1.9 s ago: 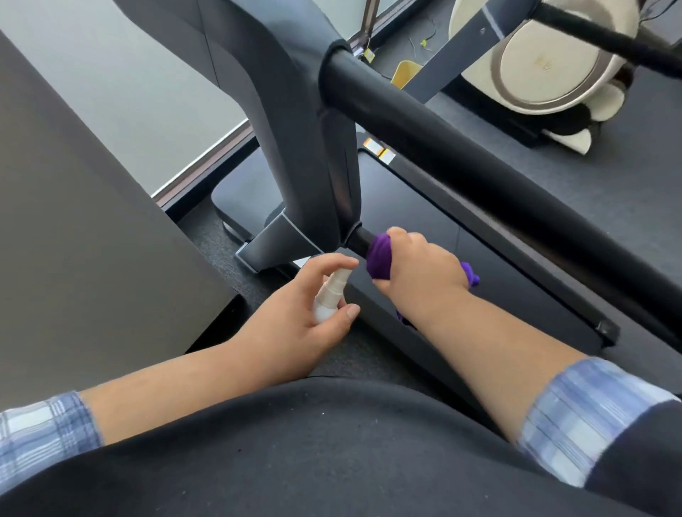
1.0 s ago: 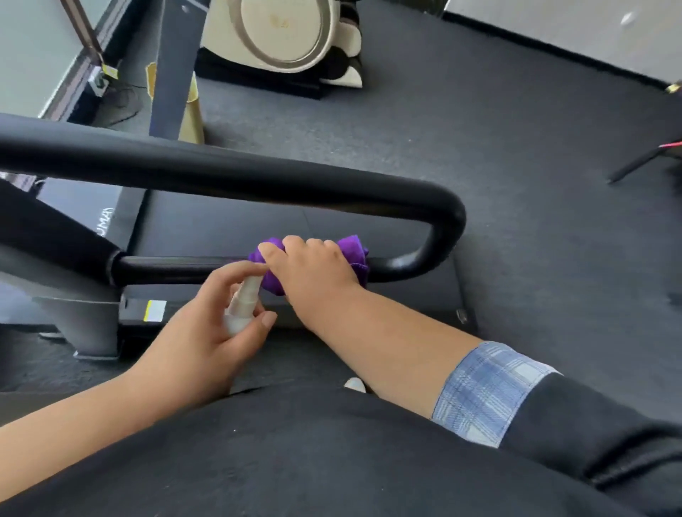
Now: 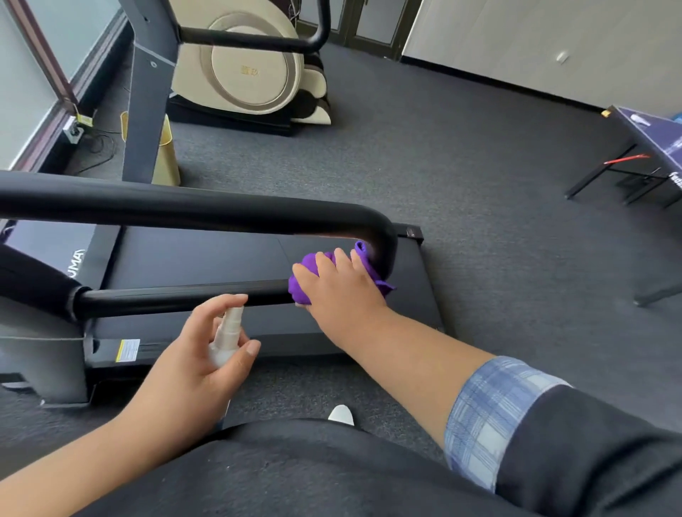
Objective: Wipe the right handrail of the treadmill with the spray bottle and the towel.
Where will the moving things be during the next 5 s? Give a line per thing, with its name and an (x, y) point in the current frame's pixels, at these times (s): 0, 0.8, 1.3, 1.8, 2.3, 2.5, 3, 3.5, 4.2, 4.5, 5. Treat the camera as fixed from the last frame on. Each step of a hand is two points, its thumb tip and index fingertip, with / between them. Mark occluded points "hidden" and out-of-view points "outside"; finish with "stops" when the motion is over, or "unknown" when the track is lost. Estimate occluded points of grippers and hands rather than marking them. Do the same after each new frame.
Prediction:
small white spray bottle: (223, 349) (214, 374) (150, 396) (163, 363) (79, 386) (43, 411) (165, 359) (163, 346) (100, 308) (119, 306) (227, 306)
purple towel: (339, 272) (325, 282) (242, 284) (281, 287) (171, 291) (128, 291) (224, 288) (305, 286) (190, 314) (174, 423) (265, 388)
left hand: (254, 346)/(249, 302) (247, 369)/(241, 328) (187, 382)/(174, 339) (198, 352)/(182, 309) (123, 370)/(98, 329) (96, 389)/(64, 346) (201, 359)/(193, 310) (192, 341)/(192, 302) (120, 310)/(110, 273) (130, 308)/(126, 279) (242, 303)/(239, 272)
right hand: (306, 300)/(304, 267) (335, 300)/(291, 257) (235, 310)/(205, 269) (289, 314)/(272, 260) (178, 304)/(140, 259) (80, 339)/(79, 261) (239, 314)/(196, 273) (324, 320)/(291, 276) (211, 363)/(165, 323) (189, 418)/(155, 407) (271, 397)/(241, 367)

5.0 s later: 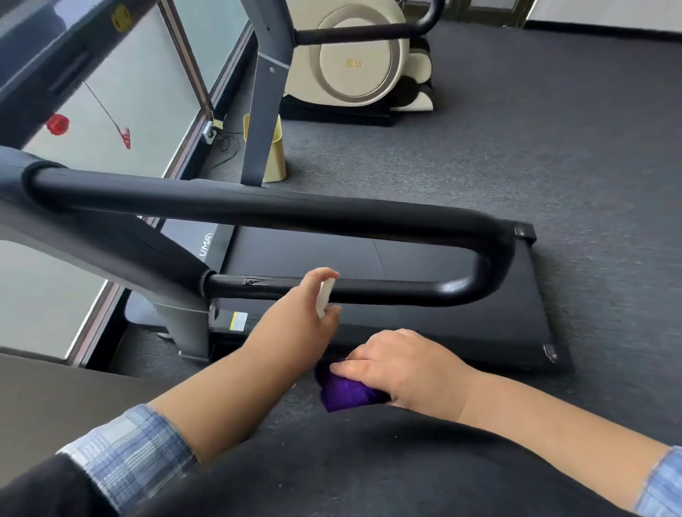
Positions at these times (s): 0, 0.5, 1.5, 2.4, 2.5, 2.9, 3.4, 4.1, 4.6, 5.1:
small white spray bottle: (322, 302) (340, 297) (231, 426) (185, 392) (171, 394) (158, 398) (275, 384) (405, 413) (386, 417) (332, 387)
purple towel: (352, 387) (398, 340) (290, 281) (291, 293) (290, 291) (240, 275) (309, 283) (409, 279) (413, 275) (399, 283)
left hand: (336, 301)/(334, 270) (358, 298)/(345, 269) (254, 407)/(232, 378) (208, 382)/(191, 347) (195, 385)/(178, 350) (182, 387)/(166, 353) (298, 377)/(287, 338) (424, 400)/(409, 363) (404, 404)/(388, 368) (352, 378)/(338, 343)
right hand: (357, 397)/(331, 363) (410, 361)/(387, 308) (278, 314)/(269, 251) (282, 319)/(293, 272) (268, 315)/(284, 270) (216, 304)/(205, 248) (317, 311)/(295, 266) (442, 288)/(406, 257) (437, 293)/(399, 267) (374, 310)/(356, 262)

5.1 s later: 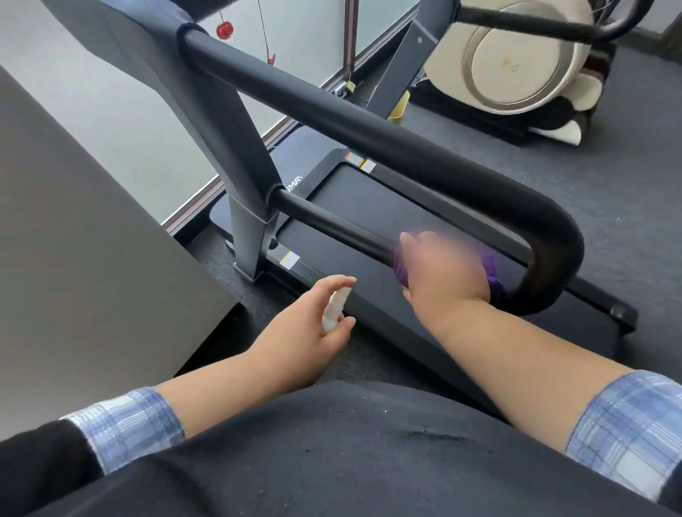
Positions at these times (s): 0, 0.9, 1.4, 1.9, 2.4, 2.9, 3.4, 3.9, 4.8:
small white spray bottle: (331, 317) (201, 268) (295, 277) (303, 294) (193, 280) (220, 235) (316, 266) (346, 281) (204, 221)
purple towel: (442, 269) (315, 207) (369, 221) (456, 276) (341, 227) (289, 211) (483, 326) (508, 308) (326, 240)
left hand: (353, 319)/(354, 282) (225, 277)/(229, 238) (313, 293)/(331, 261) (326, 308)/(338, 272) (223, 289)/(222, 247) (241, 250)/(248, 214) (330, 288)/(350, 258) (359, 302)/(385, 270) (225, 241)/(235, 203)
right hand: (405, 283)/(409, 230) (279, 215)/(286, 161) (368, 244)/(370, 196) (414, 288)/(427, 253) (307, 237)/(310, 201) (281, 231)/(285, 189) (519, 328)/(580, 350) (485, 285)/(571, 292) (347, 211)/(349, 244)

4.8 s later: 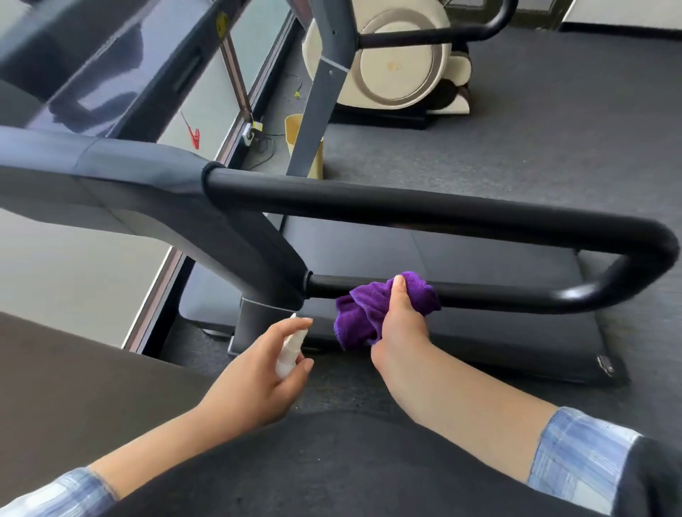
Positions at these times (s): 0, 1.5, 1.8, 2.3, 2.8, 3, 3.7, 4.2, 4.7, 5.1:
small white spray bottle: (287, 359) (362, 369) (301, 385) (322, 359) (406, 342) (430, 344) (465, 366) (480, 374) (651, 348) outside
purple towel: (382, 307) (478, 285) (382, 284) (373, 287) (505, 303) (515, 318) (620, 340) (571, 225) (653, 326) outside
left hand: (312, 367)/(315, 326) (379, 368)/(385, 328) (320, 383)/(319, 333) (342, 367)/(348, 308) (423, 342)/(428, 295) (447, 343)/(451, 301) (483, 346)/(478, 302) (484, 352)/(501, 308) (652, 353)/outside outside
right hand: (397, 273)/(398, 298) (426, 307)/(445, 284) (341, 310)/(349, 283) (362, 311)/(351, 276) (509, 335)/(490, 289) (519, 350)/(493, 300) (622, 369)/(592, 286) (570, 261)/(577, 188) (636, 321)/(657, 288) outside

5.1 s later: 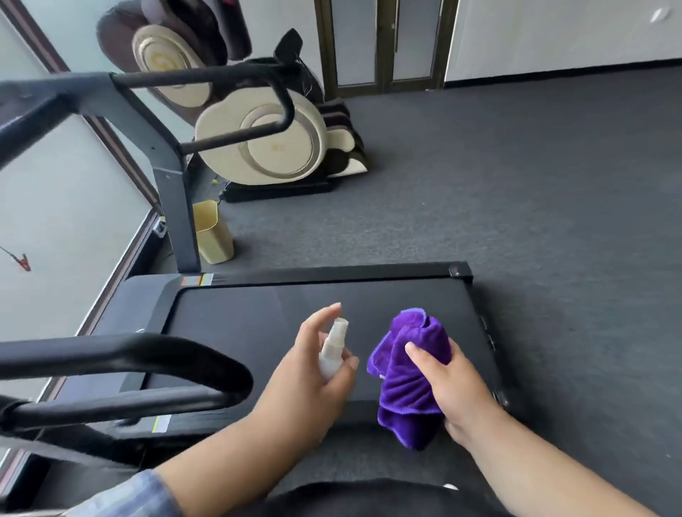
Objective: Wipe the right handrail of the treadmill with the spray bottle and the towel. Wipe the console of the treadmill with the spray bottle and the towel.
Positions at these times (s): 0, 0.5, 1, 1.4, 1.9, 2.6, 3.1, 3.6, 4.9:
small white spray bottle: (331, 358) (381, 243) (291, 141) (183, 71) (74, 50) outside outside outside outside
purple towel: (410, 375) (409, 261) (311, 160) (216, 96) (129, 88) (41, 111) outside outside outside
left hand: (354, 359)/(346, 314) (417, 237)/(394, 227) (305, 136)/(293, 139) (194, 57)/(186, 66) (71, 38)/(32, 25) outside outside outside outside
right hand: (405, 346)/(409, 335) (416, 210)/(386, 236) (303, 119)/(289, 154) (202, 69)/(189, 100) (104, 61)/(102, 101) (3, 81)/(18, 122) outside outside outside

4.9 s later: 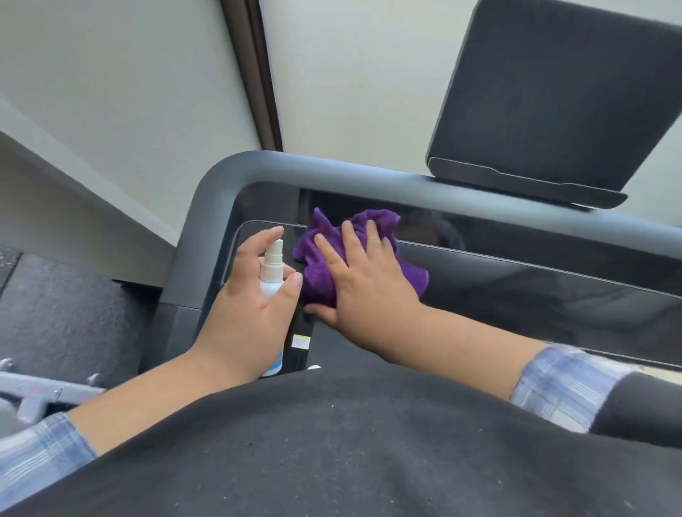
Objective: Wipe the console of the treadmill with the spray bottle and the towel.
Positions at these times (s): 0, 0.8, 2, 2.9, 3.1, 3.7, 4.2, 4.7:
small white spray bottle: (272, 304) (182, 299) (318, 294) (526, 323) (560, 334) (681, 379) outside outside
purple towel: (357, 258) (280, 246) (423, 272) (631, 309) (638, 314) outside outside (667, 328)
left hand: (297, 276)/(288, 228) (211, 259)/(174, 221) (341, 285)/(347, 245) (539, 330)/(573, 290) (566, 337)/(613, 300) (671, 377)/outside outside outside
right hand: (305, 305)/(322, 232) (234, 299)/(244, 224) (394, 300)/(398, 250) (575, 321)/(593, 281) (573, 315)/(591, 277) (681, 349)/outside (652, 357)/(644, 306) (631, 377)/(619, 323)

